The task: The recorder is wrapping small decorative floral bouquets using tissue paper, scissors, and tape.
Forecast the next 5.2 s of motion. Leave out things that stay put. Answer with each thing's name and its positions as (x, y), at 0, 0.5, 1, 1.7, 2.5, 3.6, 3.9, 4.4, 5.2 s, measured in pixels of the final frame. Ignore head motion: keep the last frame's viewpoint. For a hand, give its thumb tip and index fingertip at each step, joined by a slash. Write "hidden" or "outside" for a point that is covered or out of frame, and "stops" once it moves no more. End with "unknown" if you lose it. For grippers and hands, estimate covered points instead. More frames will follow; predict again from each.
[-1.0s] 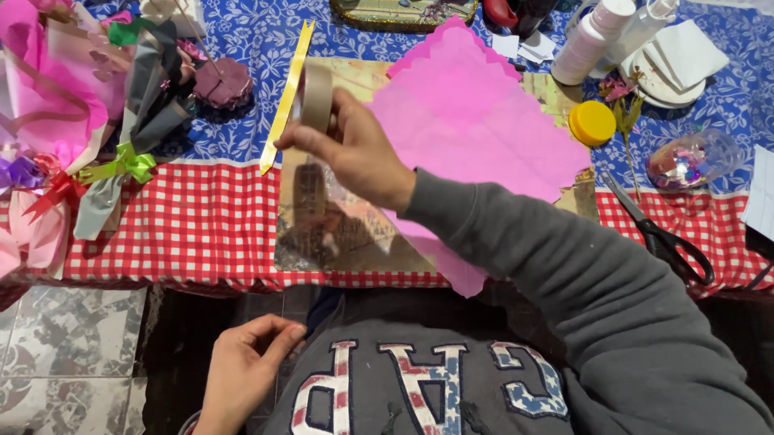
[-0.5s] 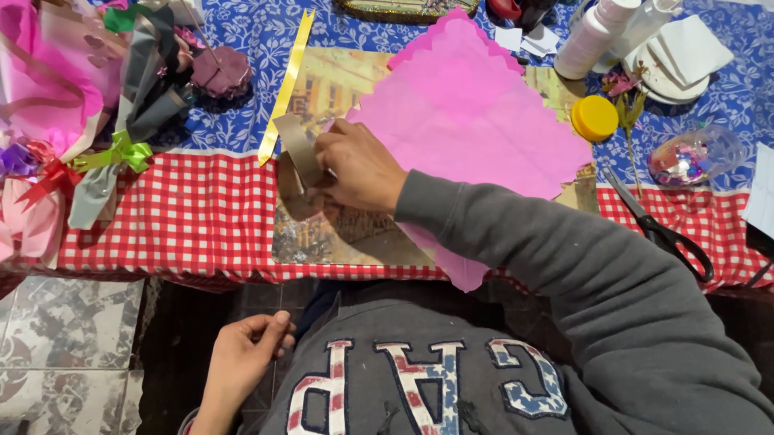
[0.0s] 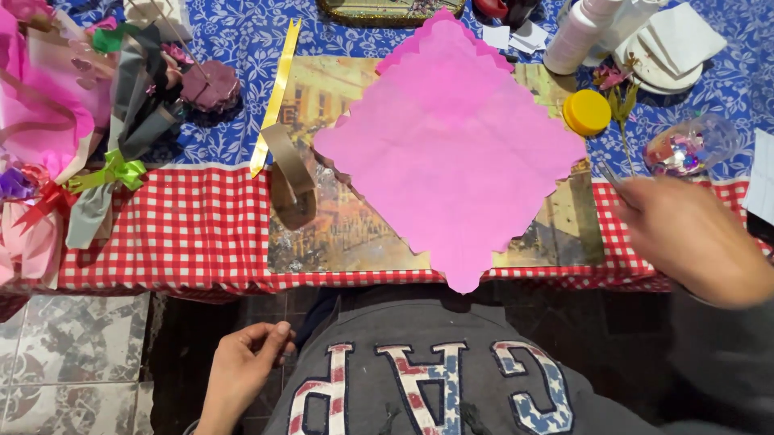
black-handled scissors: (622, 193) (644, 227) (711, 228) (410, 295) (317, 274) (644, 223) (655, 228) (665, 220) (665, 220)
piece of clear tape: hidden hidden (282, 314) (275, 303) (258, 307) (381, 252) (412, 253) (468, 253) (450, 238)
left hand: (285, 328)/(292, 339) (281, 323)/(288, 337) (275, 330)/(287, 343) (267, 324)/(281, 340) (256, 324)/(271, 341) (357, 256)/(378, 262) (397, 215)/(431, 270) (444, 217)/(459, 271) (421, 197)/(435, 235)
right hand: (618, 208)/(625, 202) (638, 277)/(687, 222) (717, 267)/(724, 228) (468, 305)/(415, 283) (338, 273)/(346, 302) (622, 252)/(636, 212) (648, 266)/(685, 252) (527, 206)/(445, 214) (474, 237)/(487, 229)

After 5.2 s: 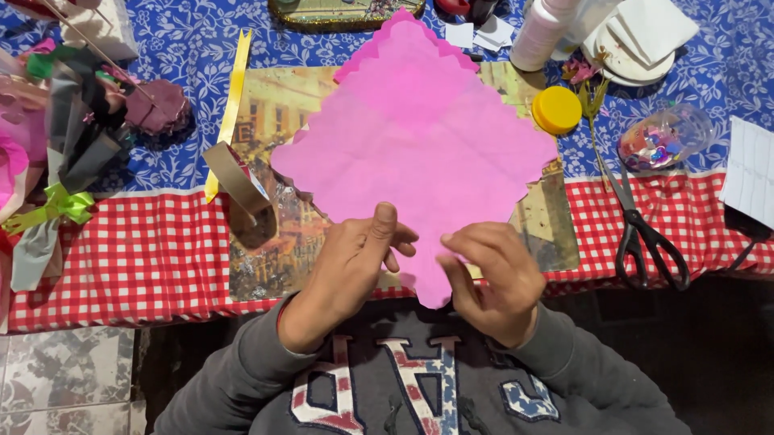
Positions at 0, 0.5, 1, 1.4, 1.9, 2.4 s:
piece of clear tape: (422, 245) (423, 239) (415, 231) (411, 240) (398, 253) (407, 256)
left hand: (388, 208)/(412, 242) (384, 204)/(415, 230) (378, 199)/(412, 237) (370, 190)/(421, 238) (375, 198)/(413, 235) (395, 209)/(415, 252)
right hand: (445, 243)/(456, 235) (430, 249)/(444, 236) (423, 244)/(435, 215) (417, 253)/(432, 255) (438, 270)/(462, 204) (422, 259)/(424, 250)

